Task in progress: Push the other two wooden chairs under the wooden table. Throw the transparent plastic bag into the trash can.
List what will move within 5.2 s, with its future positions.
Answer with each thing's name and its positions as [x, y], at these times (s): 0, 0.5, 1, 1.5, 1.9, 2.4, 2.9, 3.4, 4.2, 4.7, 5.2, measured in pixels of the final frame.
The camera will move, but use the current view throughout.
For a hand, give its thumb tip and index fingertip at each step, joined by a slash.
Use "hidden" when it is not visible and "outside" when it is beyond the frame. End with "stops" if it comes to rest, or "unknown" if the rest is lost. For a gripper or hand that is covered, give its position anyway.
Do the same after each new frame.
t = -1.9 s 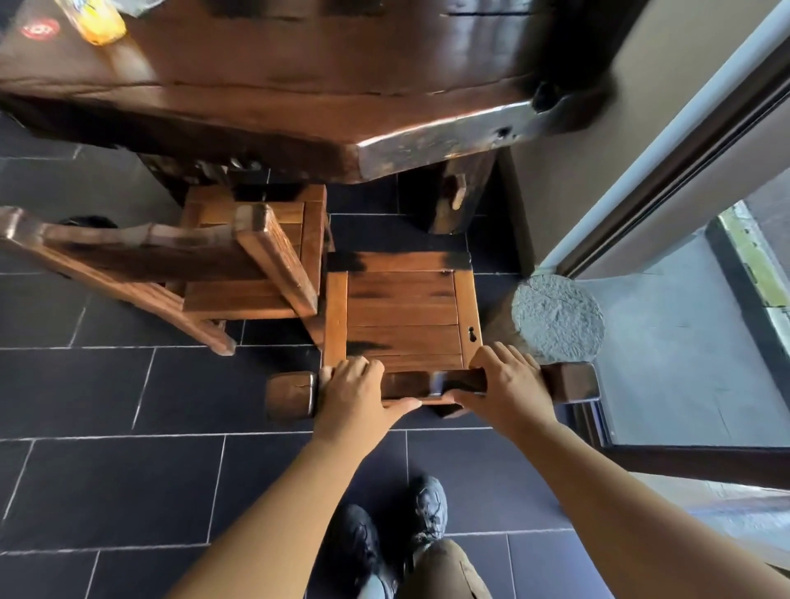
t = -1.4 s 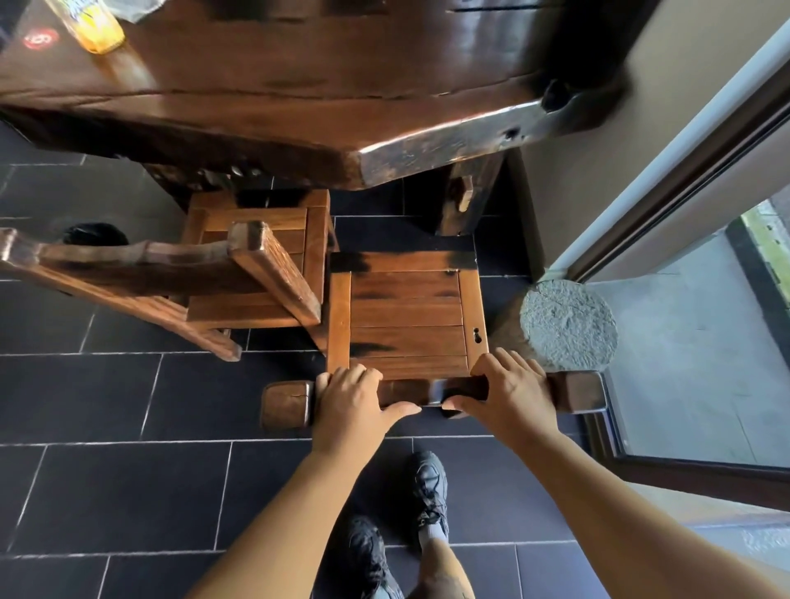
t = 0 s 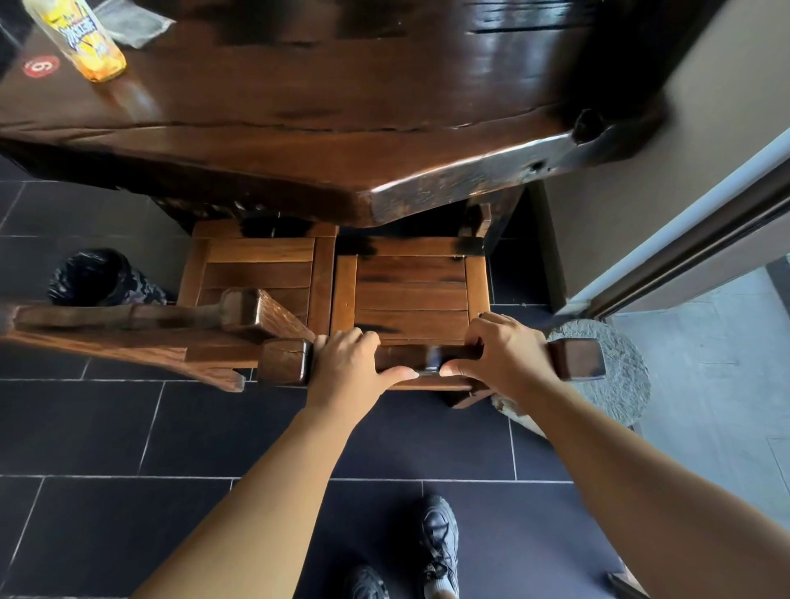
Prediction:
wooden chair: [413, 324] [412, 300] [413, 299] [419, 295] [411, 298] stops
left hand: [414, 367]/[372, 349] [414, 325]/[375, 309] [415, 312]/[380, 304] [406, 356]/[383, 306] [388, 378]/[361, 315] outside outside outside outside outside outside
right hand: [442, 368]/[471, 348] [438, 327]/[469, 310] [438, 323]/[465, 304] [467, 347]/[486, 307] [481, 378]/[486, 317] [101, 418]/[94, 347] outside outside outside outside outside

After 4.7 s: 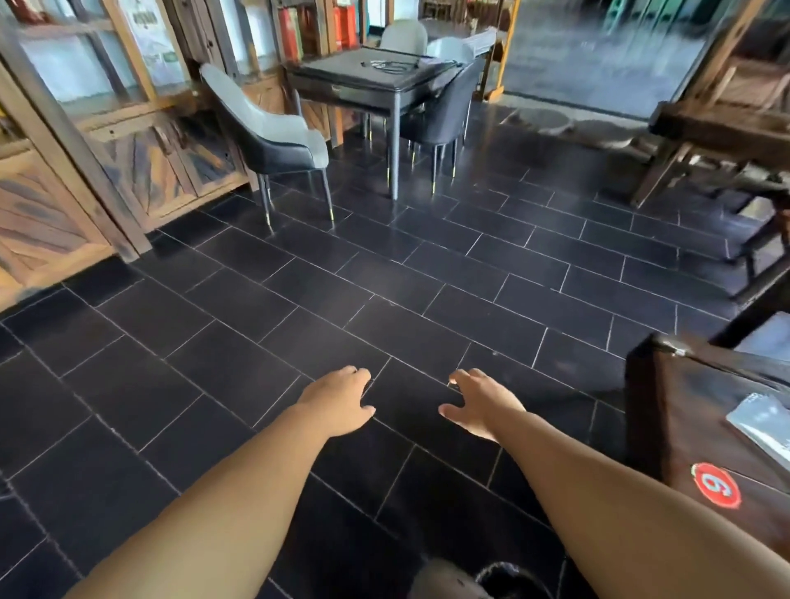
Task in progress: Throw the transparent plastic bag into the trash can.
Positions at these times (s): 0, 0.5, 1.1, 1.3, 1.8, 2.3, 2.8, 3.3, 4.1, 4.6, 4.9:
transparent plastic bag: [765, 426] [765, 426] [765, 426] [765, 426] [765, 426] [765, 426] [765, 426] [765, 426] [788, 447] outside outside
left hand: [373, 403]/[365, 380] [431, 280]/[429, 267] [513, 237]/[522, 229] [535, 235]/[546, 231] [602, 264]/[625, 266] [685, 323]/[711, 328] [750, 367]/[769, 373] outside outside outside outside
right hand: [440, 406]/[450, 378] [475, 305]/[490, 295] [540, 264]/[562, 267] [557, 263]/[581, 273] [613, 298]/[639, 319] [692, 363]/[721, 392] [751, 397]/[775, 431] [789, 432]/[789, 468] [789, 451]/[787, 450] outside outside

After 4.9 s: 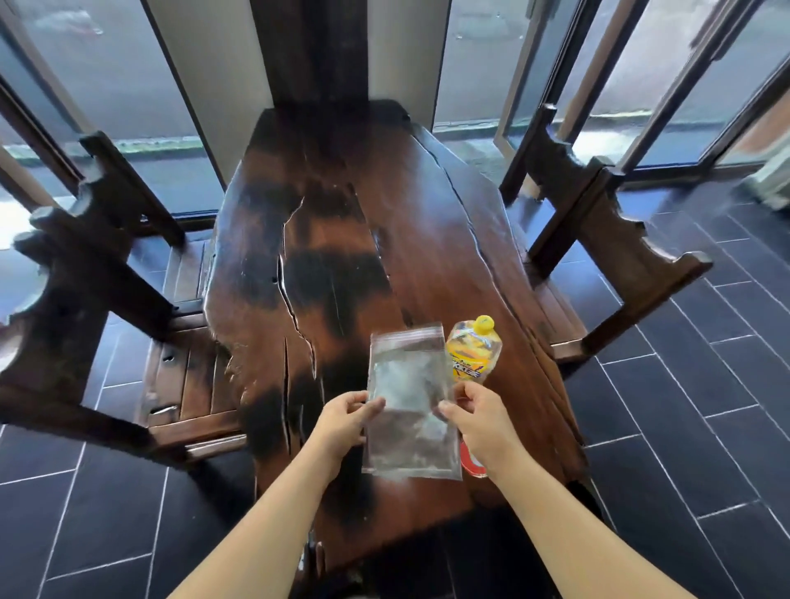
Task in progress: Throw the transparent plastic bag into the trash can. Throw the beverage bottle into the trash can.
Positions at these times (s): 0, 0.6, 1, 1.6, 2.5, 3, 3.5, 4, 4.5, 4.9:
transparent plastic bag: [411, 403] [459, 409] [532, 407] [712, 458] [594, 502] [562, 532] [564, 528] [563, 535] stops
left hand: [385, 400]/[381, 400] [422, 419]/[418, 408] [490, 400]/[487, 391] [707, 451]/[684, 439] [583, 502]/[584, 492] [552, 523]/[547, 511] [560, 526]/[556, 512] [631, 479]/[616, 457] [755, 460]/[718, 418] [718, 478]/[686, 435]
right hand: [438, 407]/[441, 406] [498, 415]/[502, 418] [574, 418]/[573, 416] [774, 490]/[763, 474] [628, 509]/[629, 505] [598, 538]/[593, 531] [599, 537]/[595, 527] [666, 478]/[662, 468] outside [774, 488]/[760, 450]

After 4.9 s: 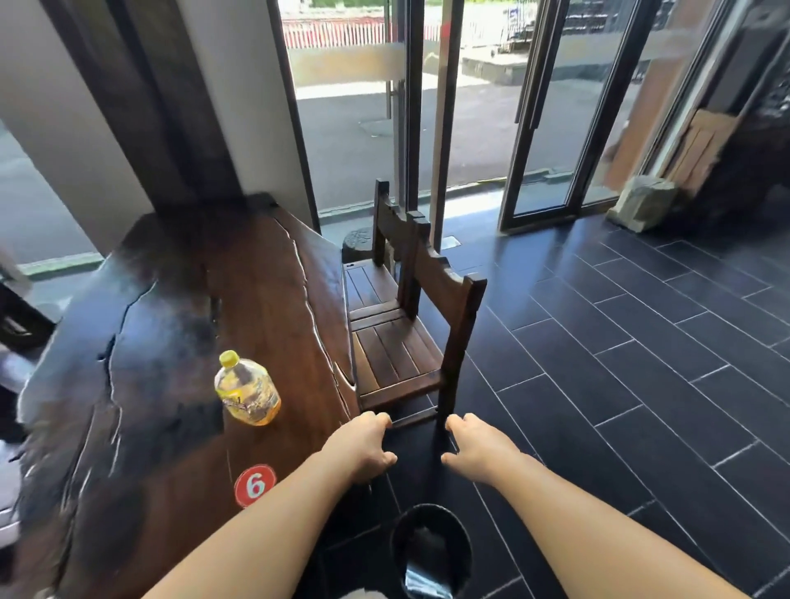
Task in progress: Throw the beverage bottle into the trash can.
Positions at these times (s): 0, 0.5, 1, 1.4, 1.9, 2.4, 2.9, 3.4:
yellow-capped beverage bottle: [247, 390] [247, 390] [247, 390] [254, 394] [257, 393] [321, 389] [426, 421] [452, 476]
left hand: [395, 452]/[386, 422] [269, 453]/[254, 423] [210, 413]/[198, 392] [237, 401]/[225, 375] [243, 402]/[233, 378] [304, 396]/[295, 381] [436, 431]/[417, 403] [448, 484]/[441, 461]
right hand: [442, 452]/[448, 423] [326, 429]/[338, 406] [242, 386]/[267, 361] [232, 388]/[268, 359] [237, 388]/[263, 365] [302, 382]/[329, 358] [431, 411]/[444, 386] [457, 467]/[464, 448]

